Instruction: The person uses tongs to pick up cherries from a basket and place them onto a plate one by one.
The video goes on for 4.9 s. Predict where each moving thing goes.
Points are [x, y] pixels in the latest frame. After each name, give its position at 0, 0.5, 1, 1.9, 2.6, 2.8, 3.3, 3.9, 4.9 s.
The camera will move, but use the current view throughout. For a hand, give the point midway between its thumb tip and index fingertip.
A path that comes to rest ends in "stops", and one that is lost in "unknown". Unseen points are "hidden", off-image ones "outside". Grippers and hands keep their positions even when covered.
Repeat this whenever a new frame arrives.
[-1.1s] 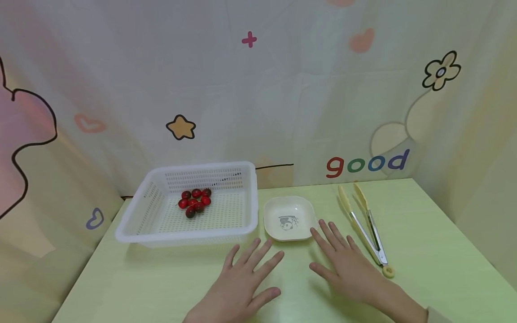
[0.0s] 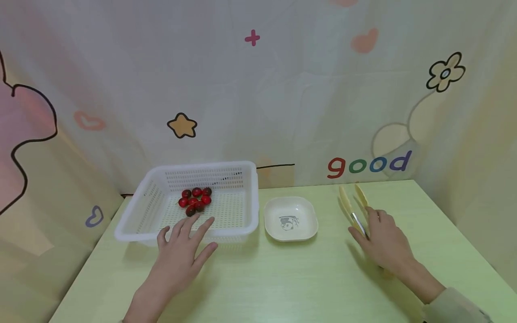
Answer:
yellow-tipped metal tongs: [367, 227] [367, 229] [366, 228] [367, 225] [363, 215] [360, 211] [349, 207] [331, 198] [269, 187]
left hand: [221, 227] [202, 224] [191, 224] [190, 229] stops
right hand: [354, 215] [362, 226] [360, 229] [363, 224] [358, 216] [355, 209] [343, 201] [323, 193] [269, 187]

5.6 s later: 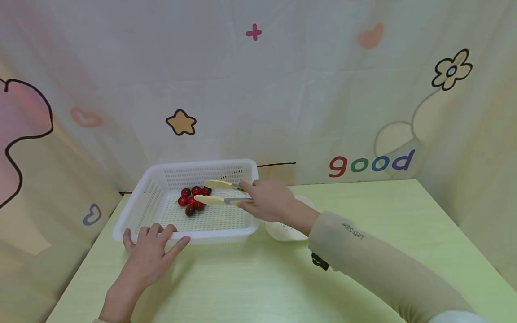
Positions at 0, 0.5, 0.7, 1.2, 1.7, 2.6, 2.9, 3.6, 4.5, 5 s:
yellow-tipped metal tongs: [242, 195] [232, 202] [231, 201] [230, 203] [229, 203] [235, 194] [236, 195] [257, 194] [296, 198] [315, 210]
red cherry: [200, 206] [200, 206] [200, 206] [200, 206] [200, 203] [198, 193] [196, 193] [214, 188] [248, 187] [265, 194]
right hand: [244, 196] [235, 203] [234, 204] [234, 205] [234, 204] [237, 197] [238, 197] [259, 195] [298, 199] [314, 210]

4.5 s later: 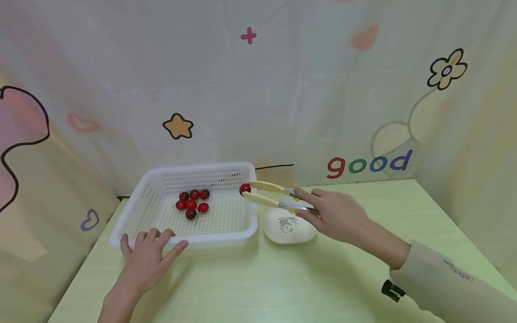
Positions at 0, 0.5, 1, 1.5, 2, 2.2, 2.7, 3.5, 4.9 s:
yellow-tipped metal tongs: [294, 200] [313, 211] [319, 227] [318, 233] [318, 225] [317, 218] [309, 203] [269, 188] [231, 199]
red cherry: [245, 189] [262, 196] [272, 213] [284, 236] [297, 234] stops
right hand: [295, 201] [312, 212] [318, 224] [316, 230] [316, 222] [316, 216] [307, 201] [269, 189] [238, 203]

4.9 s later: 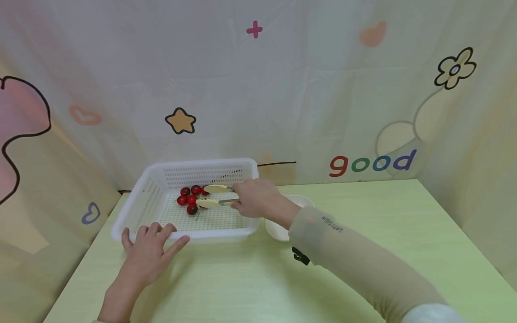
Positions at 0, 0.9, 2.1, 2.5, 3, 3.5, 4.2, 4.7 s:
yellow-tipped metal tongs: [233, 196] [230, 198] [235, 190] [242, 185] [257, 182] [279, 176] [313, 187] [325, 200]
red cherry: [204, 203] [204, 201] [207, 190] [210, 187] [219, 180] [236, 169] [266, 175] [278, 188]
right hand: [240, 200] [238, 203] [241, 195] [246, 189] [260, 185] [279, 180] [311, 188] [322, 200]

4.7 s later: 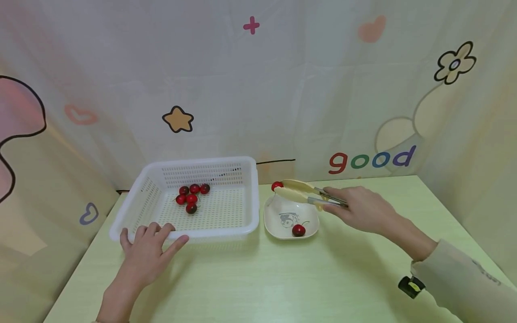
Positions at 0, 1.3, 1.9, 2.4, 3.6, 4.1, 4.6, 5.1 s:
yellow-tipped metal tongs: [324, 197] [318, 213] [315, 203] [312, 192] [274, 187] [258, 190] [243, 189] [228, 196]
red cherry: [277, 187] [280, 209] stops
right hand: [321, 198] [315, 212] [313, 203] [310, 192] [275, 188] [259, 190] [246, 190] [233, 197]

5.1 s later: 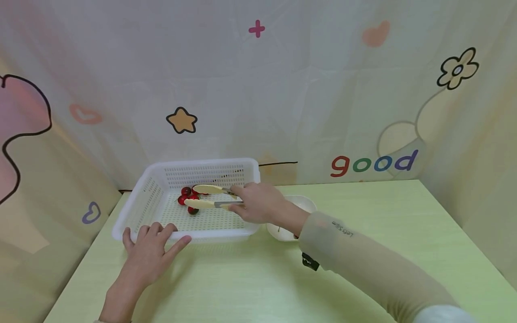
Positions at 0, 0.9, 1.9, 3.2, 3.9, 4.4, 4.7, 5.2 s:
yellow-tipped metal tongs: [230, 197] [223, 204] [220, 205] [227, 202] [237, 203] [255, 198] [267, 197] [293, 201]
dark red cherry: [192, 210] [192, 210] [193, 207] [196, 202] [199, 201] [215, 193] [224, 188] [247, 187]
right hand: [235, 199] [230, 207] [229, 208] [234, 204] [243, 205] [259, 200] [270, 197] [293, 201]

